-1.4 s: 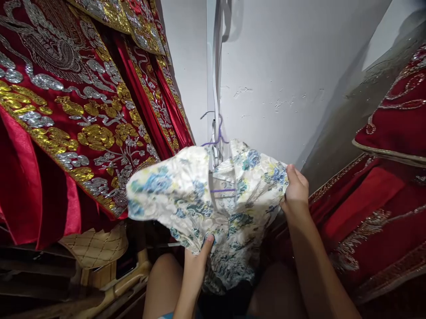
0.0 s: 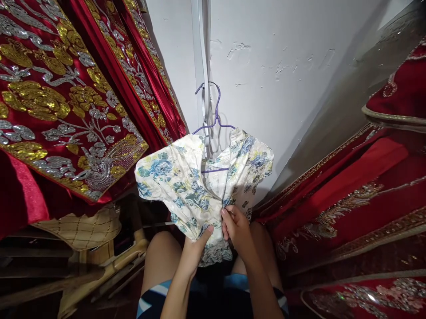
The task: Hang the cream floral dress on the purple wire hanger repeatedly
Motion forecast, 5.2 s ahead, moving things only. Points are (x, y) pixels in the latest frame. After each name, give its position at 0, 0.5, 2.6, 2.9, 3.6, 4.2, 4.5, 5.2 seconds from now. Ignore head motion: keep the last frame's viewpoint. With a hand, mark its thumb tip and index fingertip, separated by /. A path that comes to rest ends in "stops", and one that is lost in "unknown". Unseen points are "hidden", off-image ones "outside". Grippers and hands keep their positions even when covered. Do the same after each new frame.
cream floral dress: (206, 195) (199, 196) (214, 187) (222, 212) (233, 245) (202, 200) (207, 195) (196, 206)
purple wire hanger: (216, 126) (216, 126) (216, 126) (216, 126) (216, 126) (216, 126) (220, 135) (217, 137)
left hand: (211, 224)/(202, 209) (187, 221)/(176, 215) (167, 195)/(166, 183) (195, 202)/(196, 202) (218, 244)/(212, 248) (148, 187)/(147, 192) (160, 157)/(161, 160) (172, 146)/(180, 136)
right hand: (221, 209)/(223, 218) (217, 217)/(221, 228) (220, 214)/(224, 221) (226, 229)/(233, 238) (243, 247)/(235, 231) (230, 160)/(236, 166) (243, 165)/(251, 173) (236, 177)/(244, 183)

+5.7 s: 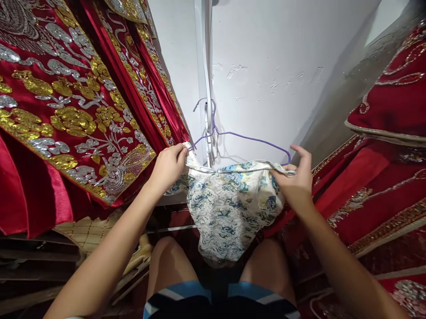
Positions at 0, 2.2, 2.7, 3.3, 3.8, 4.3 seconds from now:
cream floral dress: (228, 206) (176, 223) (192, 206) (200, 197) (207, 188) (206, 189)
purple wire hanger: (221, 140) hidden hidden (203, 143) stops
right hand: (270, 168)/(285, 150) (248, 311)/(221, 278) (242, 247)/(226, 247) (220, 210)/(221, 226) (210, 223)/(212, 231) (212, 151)/(214, 159)

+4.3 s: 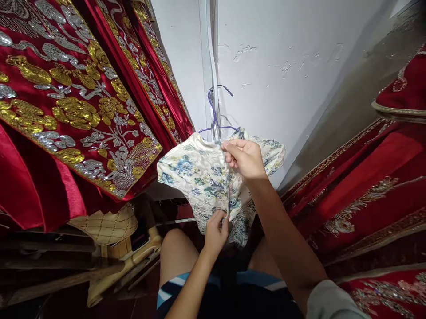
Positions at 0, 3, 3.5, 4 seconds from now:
cream floral dress: (214, 182) (239, 265) (223, 214) (215, 195)
left hand: (226, 217)/(228, 224) (224, 265)/(241, 263) (179, 223)/(179, 222) (167, 179)/(170, 174)
right hand: (221, 141)/(223, 150) (242, 291)/(247, 290) (243, 179)/(232, 160) (252, 159)/(256, 164)

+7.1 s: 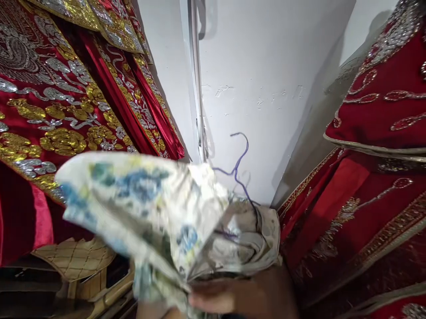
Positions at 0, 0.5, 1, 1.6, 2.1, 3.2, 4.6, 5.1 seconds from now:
cream floral dress: hidden hidden (198, 210) (188, 205) (196, 209) (205, 207) (203, 202) (220, 229)

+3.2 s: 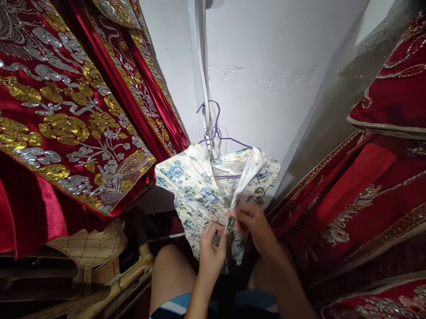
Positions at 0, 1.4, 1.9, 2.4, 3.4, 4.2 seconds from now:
cream floral dress: (214, 197) (212, 192) (230, 218) (223, 263) (212, 213) (222, 210)
purple wire hanger: (217, 140) (217, 140) (217, 140) (217, 140) (217, 140) (229, 145)
right hand: (229, 211)/(228, 220) (228, 218)/(229, 227) (248, 233)/(255, 245) (220, 253)/(214, 252) (243, 171)/(250, 177) (246, 176)/(253, 182)

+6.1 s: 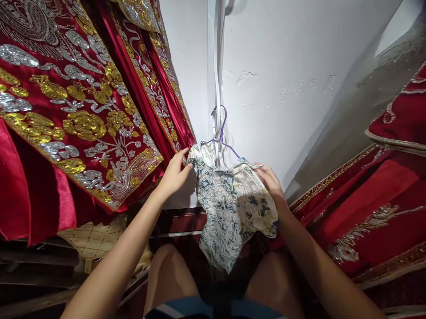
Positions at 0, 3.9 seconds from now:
cream floral dress: (226, 202) (201, 204)
left hand: (191, 163)/(188, 148) (199, 231)/(192, 222)
right hand: (256, 169)/(252, 166) (231, 232)/(236, 247)

